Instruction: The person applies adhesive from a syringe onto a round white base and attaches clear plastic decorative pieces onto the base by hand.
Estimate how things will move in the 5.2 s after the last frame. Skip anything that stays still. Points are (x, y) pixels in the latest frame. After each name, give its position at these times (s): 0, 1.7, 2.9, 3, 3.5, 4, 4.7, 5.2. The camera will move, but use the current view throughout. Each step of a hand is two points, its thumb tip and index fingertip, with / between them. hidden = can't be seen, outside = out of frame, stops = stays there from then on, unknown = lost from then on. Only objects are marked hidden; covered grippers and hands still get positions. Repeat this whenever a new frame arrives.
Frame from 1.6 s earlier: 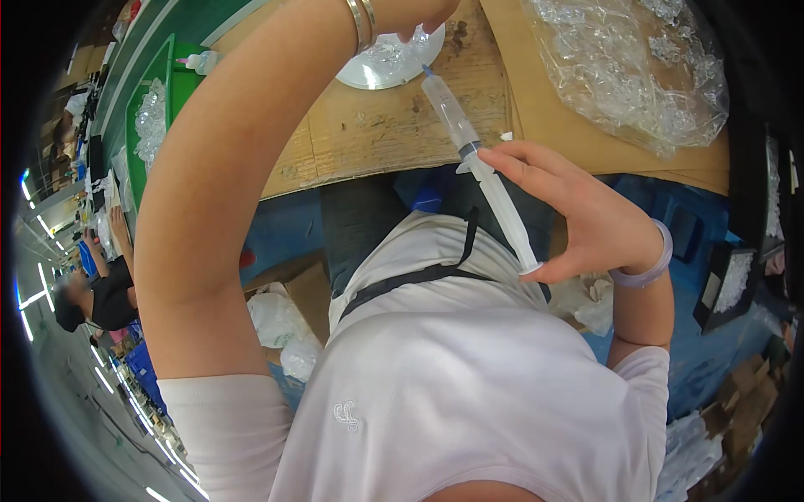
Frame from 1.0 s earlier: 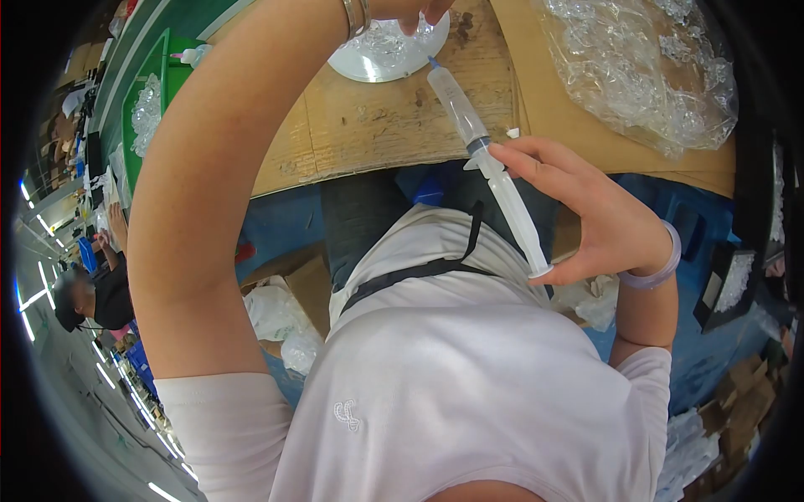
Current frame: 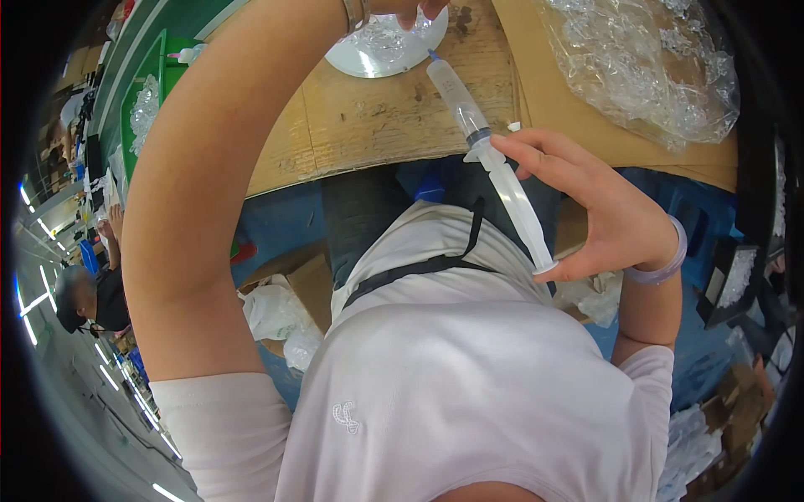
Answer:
large clear syringe with blue needle: (482, 147) (529, 184) (443, 171) (448, 173) (472, 170) (480, 154) (468, 173) (447, 174)
left hand: (400, 15)/(419, 7) (377, 8)/outside (359, 40)/(354, 18) (361, 36)/(358, 14) (353, 38)/(356, 19) (362, 39)/(364, 17) stops
right hand: (543, 279)/(500, 147) (574, 310)/(550, 178) (517, 296)/(463, 168) (522, 300)/(469, 170) (547, 301)/(493, 169) (550, 289)/(501, 151) (540, 303)/(490, 170) (525, 301)/(467, 170)

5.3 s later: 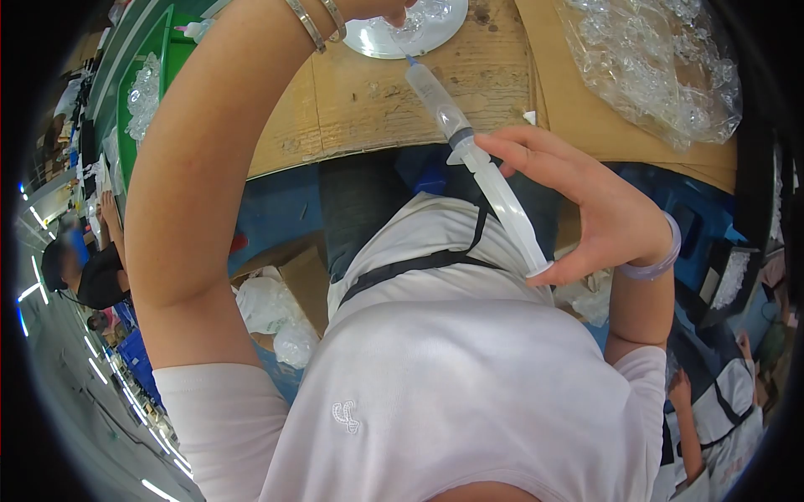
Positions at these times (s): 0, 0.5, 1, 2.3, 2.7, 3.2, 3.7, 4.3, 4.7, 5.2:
large clear syringe with blue needle: (467, 148) (497, 160) (543, 152) (502, 37) (531, 25) (523, 11) (507, 52) stops
round white base with clear plastic ornament: (404, 19) (404, 19) (396, 16) (413, 18) (402, 11) (398, 10) (416, 12) (369, 7) stops
left hand: (377, 15)/outside (384, 16)/outside (400, 20)/outside outside (374, 20)/(375, 3) (371, 20)/outside (395, 27)/outside (177, 30)/(176, 10) (261, 83)/(252, 66) (282, 96)/(278, 82)
right hand: (538, 282)/(487, 145) (562, 297)/(515, 158) (591, 296)/(558, 152) (531, 136)/(529, 9) (571, 132)/(617, 35) (550, 99)/(569, 41) (591, 71)/(587, 12) (397, 26)/(400, 2) (396, 19)/(416, 6) (394, 19)/(411, 7)

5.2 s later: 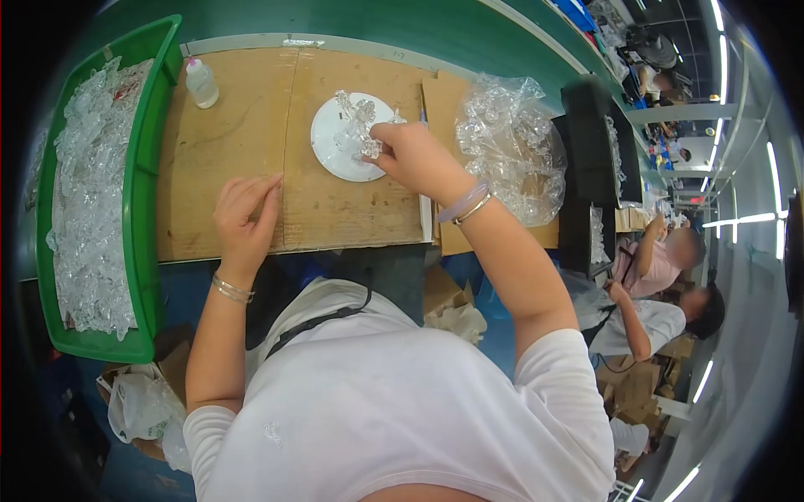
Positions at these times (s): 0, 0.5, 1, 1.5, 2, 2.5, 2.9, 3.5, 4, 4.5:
round white base with clear plastic ornament: (354, 137) (359, 135) (345, 156) (346, 64) (348, 19) (371, 19) (407, 12) stops
left hand: (272, 190)/(276, 177) (270, 191)/(272, 180) (262, 191)/(266, 180) (252, 196)/(254, 190) (271, 199)/(275, 192) (278, 195)/(281, 185) (111, 197)/(104, 168) (131, 209)/(120, 192) (159, 253)/(129, 223) (137, 260)/(119, 227)
right hand: (370, 155)/(384, 150) (363, 118)/(374, 86) (356, 120)/(348, 113) (380, 69)/(372, 60) outside outside (438, 68)/(443, 22) (479, 185)/(496, 146) (451, 209)/(469, 162) (488, 253)/(506, 222)

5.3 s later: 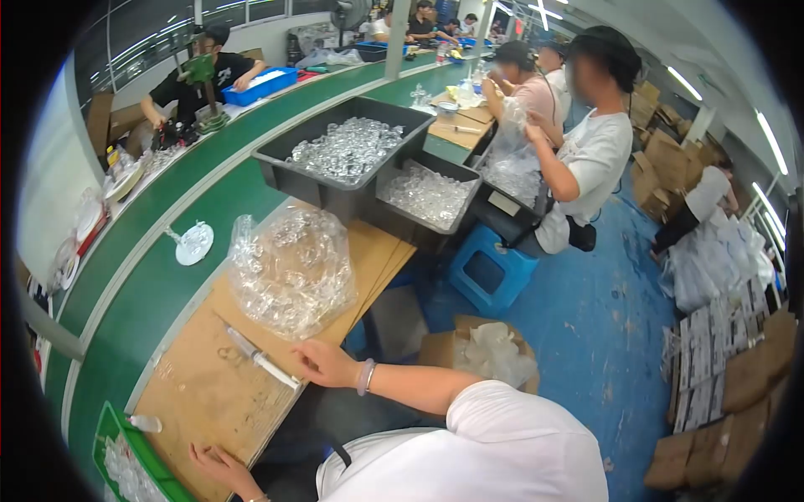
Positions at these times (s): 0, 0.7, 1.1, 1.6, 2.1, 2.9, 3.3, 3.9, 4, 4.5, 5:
left hand: (211, 449)/(201, 448) (217, 445)/(197, 441) (218, 448)/(214, 448) (220, 449)/(216, 450) (218, 441)/(211, 440) (221, 444)/(210, 442) (220, 449)/(216, 449) (223, 444)/(212, 442) (223, 444)/(214, 443) (227, 443)/(212, 440) (221, 449)/(213, 446)
right hand: (300, 365)/(291, 350) (300, 368)/(297, 362) (301, 371)/(298, 364) (301, 368)/(298, 364) (302, 368)/(300, 362) (301, 372)/(296, 364) (302, 374)/(300, 368) (300, 371)/(295, 366) (302, 373)/(297, 366) (301, 373)/(296, 367) (305, 364)/(303, 365)

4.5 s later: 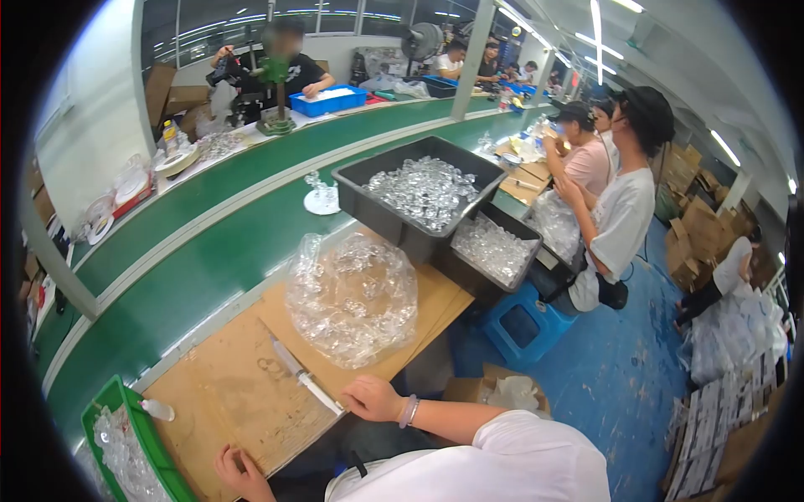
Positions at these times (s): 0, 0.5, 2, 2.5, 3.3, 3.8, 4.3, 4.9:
right hand: (348, 400)/(344, 394) (352, 392)/(350, 392) (347, 375)/(348, 375) unknown

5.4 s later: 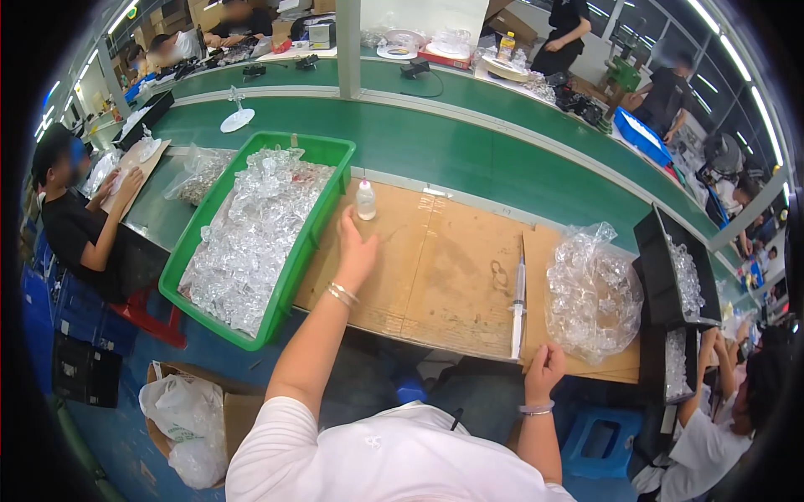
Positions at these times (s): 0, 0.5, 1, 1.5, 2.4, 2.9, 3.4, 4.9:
left hand: (377, 232)/(352, 206) (374, 204)/(363, 189) (372, 208)/(359, 186) (374, 207)/(362, 186) (358, 224)/(366, 202) (122, 335)/(128, 355) (115, 321)/(124, 361) (372, 288)/(368, 282)

